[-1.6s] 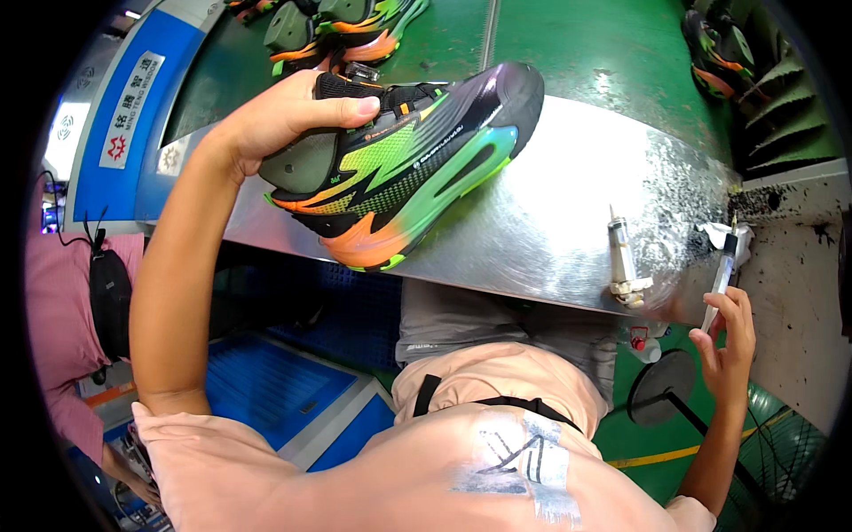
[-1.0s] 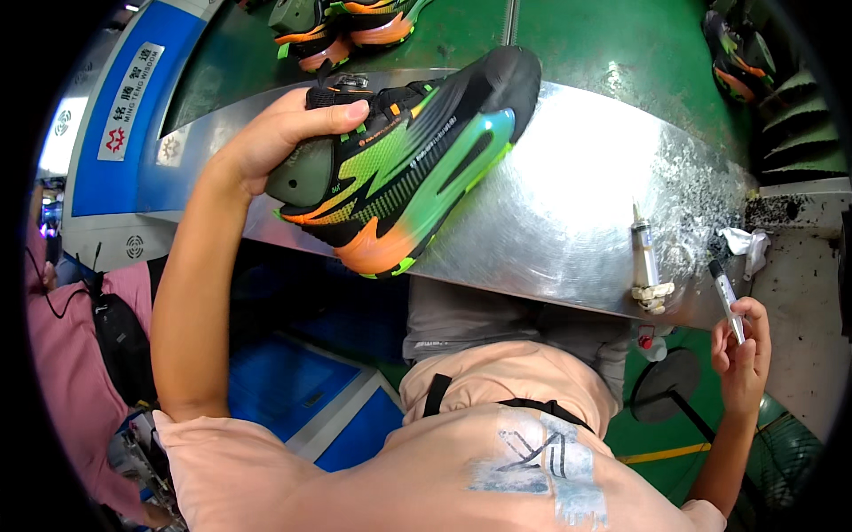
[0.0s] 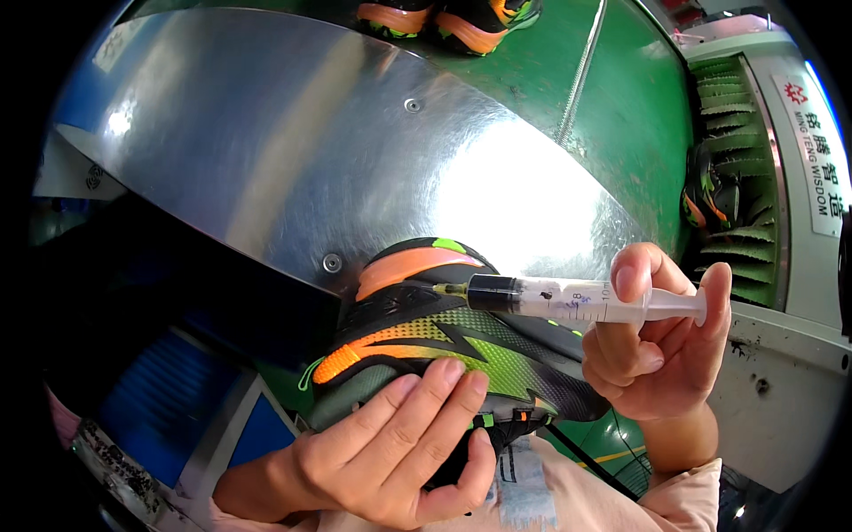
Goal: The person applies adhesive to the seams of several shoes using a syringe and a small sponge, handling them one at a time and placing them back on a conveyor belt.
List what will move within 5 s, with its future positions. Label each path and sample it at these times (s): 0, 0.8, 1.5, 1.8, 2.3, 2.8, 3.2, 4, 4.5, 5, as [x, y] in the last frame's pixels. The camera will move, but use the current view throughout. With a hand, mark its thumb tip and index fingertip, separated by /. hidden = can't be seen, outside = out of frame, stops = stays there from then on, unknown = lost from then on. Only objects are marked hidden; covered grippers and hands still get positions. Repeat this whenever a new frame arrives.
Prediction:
black, green and orange sneaker: [453, 339] [433, 349] [467, 360] [502, 344] [497, 308] [538, 312] [578, 325] [579, 335] [670, 176] [697, 190]
syringe with black adhesive: [566, 299] [572, 371] [641, 430] [644, 395] [643, 354] [646, 349] [647, 366] [601, 412] [670, 367] [657, 355]
left hand: [462, 439]/[469, 436] [433, 451]/[444, 452] [419, 432]/[430, 435] [468, 412]/[492, 378] [472, 369]/[531, 245] [562, 388]/[554, 316] [593, 387]/[599, 335] [588, 377]/[582, 338] [692, 165]/[677, 114] [628, 53]/[642, 15]
right hand: [740, 251]/[607, 284] [721, 418]/[601, 396] [714, 475]/[648, 449] [711, 423]/[649, 409] [683, 381]/[630, 360] [673, 394]/[638, 360] [665, 414]/[636, 374] [598, 493]/[592, 438] [673, 408]/[657, 365] [657, 397]/[645, 364]

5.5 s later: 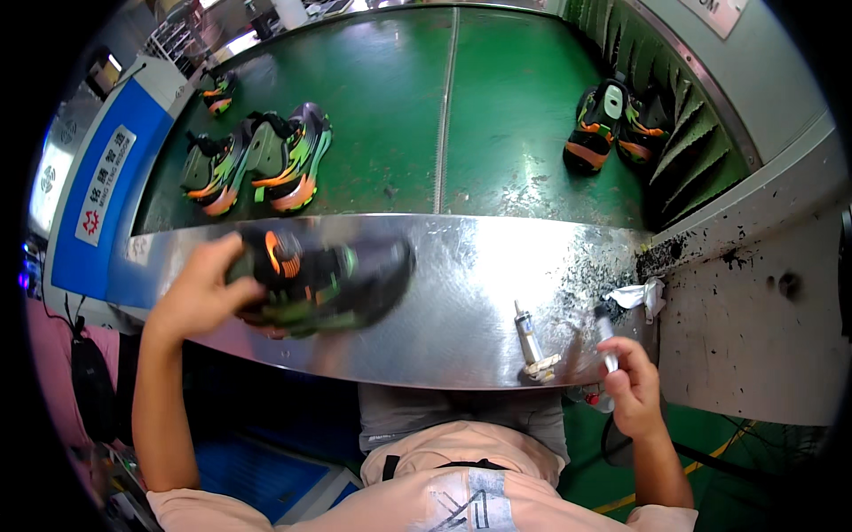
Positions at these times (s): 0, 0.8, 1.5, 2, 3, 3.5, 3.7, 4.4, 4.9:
black, green and orange sneaker: [319, 283] [342, 377] [340, 381] [353, 384] [371, 368] [367, 355] [377, 355] [411, 354] [407, 354]
syringe with black adhesive: [607, 340] [322, 321] [303, 341] [379, 380] [525, 368] [534, 339] [535, 335] [525, 349] [498, 391]
left hand: [254, 286]/[258, 237] [319, 416]/[316, 408] [328, 427]/[326, 418] [322, 437]/[321, 429] [313, 395]/[295, 340] [339, 399]/[291, 320] [348, 401]/[289, 320] [405, 393]/[341, 337] [397, 383]/[366, 351]
right hand: [602, 370]/[599, 347] [360, 229]/[328, 308] [273, 318]/[323, 342] [394, 388]/[401, 388] [626, 369]/[544, 375] [604, 355]/[536, 350] [606, 357]/[539, 347] [566, 397]/[524, 365] [510, 467]/[491, 409]

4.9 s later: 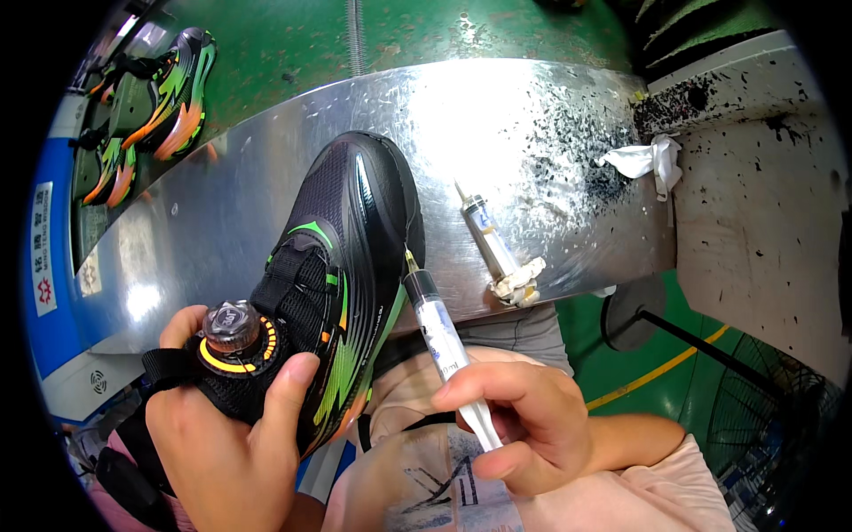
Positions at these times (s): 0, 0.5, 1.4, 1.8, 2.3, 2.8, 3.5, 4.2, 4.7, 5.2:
black, green and orange sneaker: [326, 293] [323, 297] [328, 307] [330, 306] [319, 305] [315, 297] [323, 290] [240, 300] [275, 284] [267, 321]
syringe with black adhesive: [446, 352] [425, 386] [438, 110] [437, 113] [439, 110] [579, 220] [493, 191] [619, 161] [632, 166] [632, 166]
syringe with padded plunger: [493, 243] [493, 243] [493, 243] [493, 243] [493, 243] [493, 243] [493, 243] [493, 243] [494, 245] [562, 267]
left hand: [288, 365]/[233, 328] [280, 352]/[221, 319] [275, 425]/[216, 377] [284, 420]/[219, 381] [270, 411]/[220, 374] [248, 382]/[196, 338] [269, 387]/[214, 358] [158, 373]/[125, 320] [216, 323]/[240, 210] [312, 415]/[316, 391]
right hand: [480, 495]/[441, 382] [441, 504]/[422, 436] [390, 173]/[417, 93] [391, 176]/[412, 100] [399, 155]/[418, 94] [628, 272]/[582, 224] [650, 192]/[508, 194] [619, 254]/[612, 197] [529, 314]/[497, 262] [555, 356]/[568, 293]

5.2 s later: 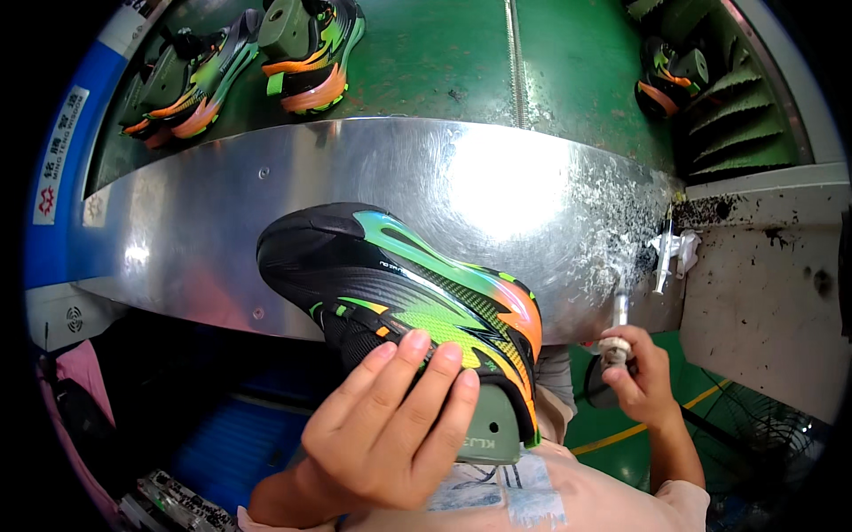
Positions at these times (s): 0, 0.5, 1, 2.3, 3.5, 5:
black, green and orange sneaker: [413, 313] [396, 301] [384, 294] [403, 331] [377, 296] [553, 249]
syringe with padded plunger: [619, 313] [417, 268] [370, 278] [510, 351] hidden [669, 277]
left hand: [442, 404]/[458, 381] [456, 408]/[468, 381] [463, 414]/[473, 383] [430, 424]/[442, 413] [429, 414]/[441, 387] [505, 278]/[547, 153]
right hand: [603, 377]/[614, 333] [647, 245]/[468, 266] [579, 320]/[465, 281] [610, 305]/[547, 328] [491, 336]/[491, 314] [688, 353]/[613, 315]

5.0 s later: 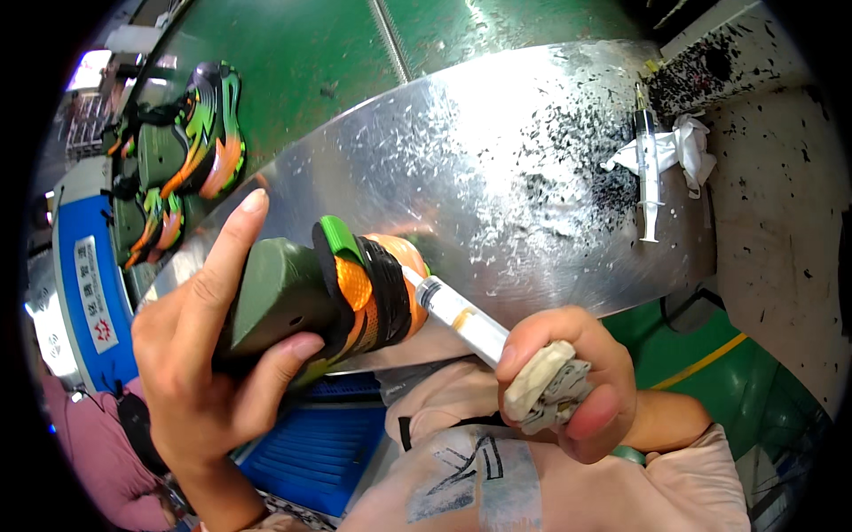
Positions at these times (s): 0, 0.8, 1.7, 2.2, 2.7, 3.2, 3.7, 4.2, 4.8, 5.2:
black, green and orange sneaker: [326, 299] outside outside stops
black, green and orange sneaker: [197, 133] [197, 133] [209, 294] [281, 331] [314, 338] [310, 329] [308, 329] [331, 352] [319, 340] [291, 325]
syringe with padded plunger: [477, 330] [584, 261] [575, 227] [599, 237] [222, 355] [224, 345] [226, 366] [347, 417] [254, 391] [243, 405]
left hand: [292, 347]/[249, 206] outside [175, 344]/[142, 279] [280, 402]/[264, 372] [324, 443]/[323, 425] [319, 449]/[320, 426] [319, 452]/[319, 430] [342, 452]/[342, 438] [332, 443]/[334, 432] [300, 442]/[307, 426]
right hand: [611, 437]/[486, 348] [599, 399]/[569, 301] [557, 295]/[560, 241] [586, 299]/[590, 256] [121, 363]/[212, 359] [127, 376]/[222, 347] [166, 438]/[242, 362] outside/[396, 421] [160, 384]/[209, 368] [162, 383]/[197, 346]

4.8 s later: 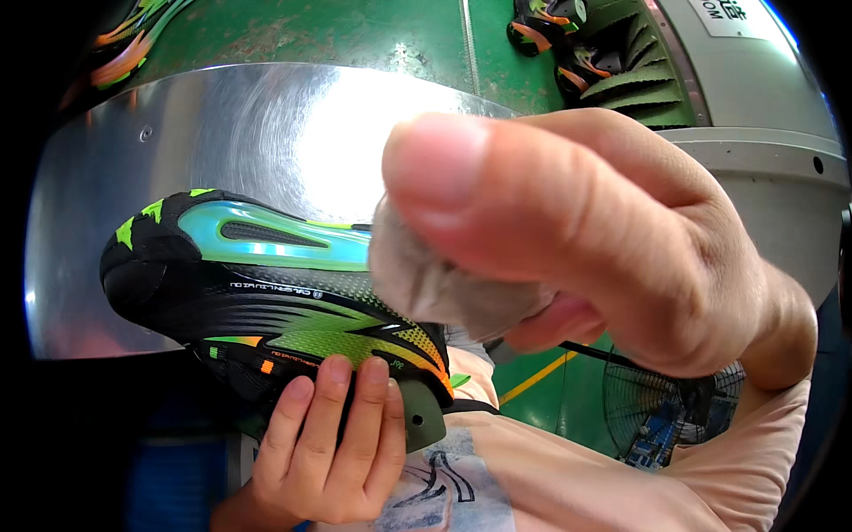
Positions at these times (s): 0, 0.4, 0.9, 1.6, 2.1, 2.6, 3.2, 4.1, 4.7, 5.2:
black, green and orange sneaker: [280, 299] [253, 270] [267, 266] [301, 278] [295, 227] [232, 228] [241, 232] [272, 316] [248, 318] [278, 318]
syringe with black adhesive: [563, 201] [563, 201] [563, 201] [563, 201] [563, 201] [563, 201] [562, 221] [356, 222] [293, 195] [399, 280]
syringe with padded plunger: [433, 273] [338, 328] [406, 286] [526, 267] [549, 212] [540, 200] [483, 208] stops
left hand: [370, 416]/[372, 397] [378, 404]/[370, 380] [379, 403]/[383, 372] [392, 350]/[393, 318] [442, 191]/[434, 48] [349, 87]/[313, 11] [174, 279]/[243, 119] [287, 403]/[289, 367] [302, 412]/[305, 365] [293, 430]/[295, 399]
right hand: [507, 159]/[455, 201] [293, 187]/[356, 174] [323, 410]/[403, 256] [646, 271]/[524, 289] [617, 248]/[526, 240] [571, 286]/[547, 222] [546, 268]/[554, 237] [654, 50]/[376, 202] outside/[253, 175] [648, 239]/[443, 286]

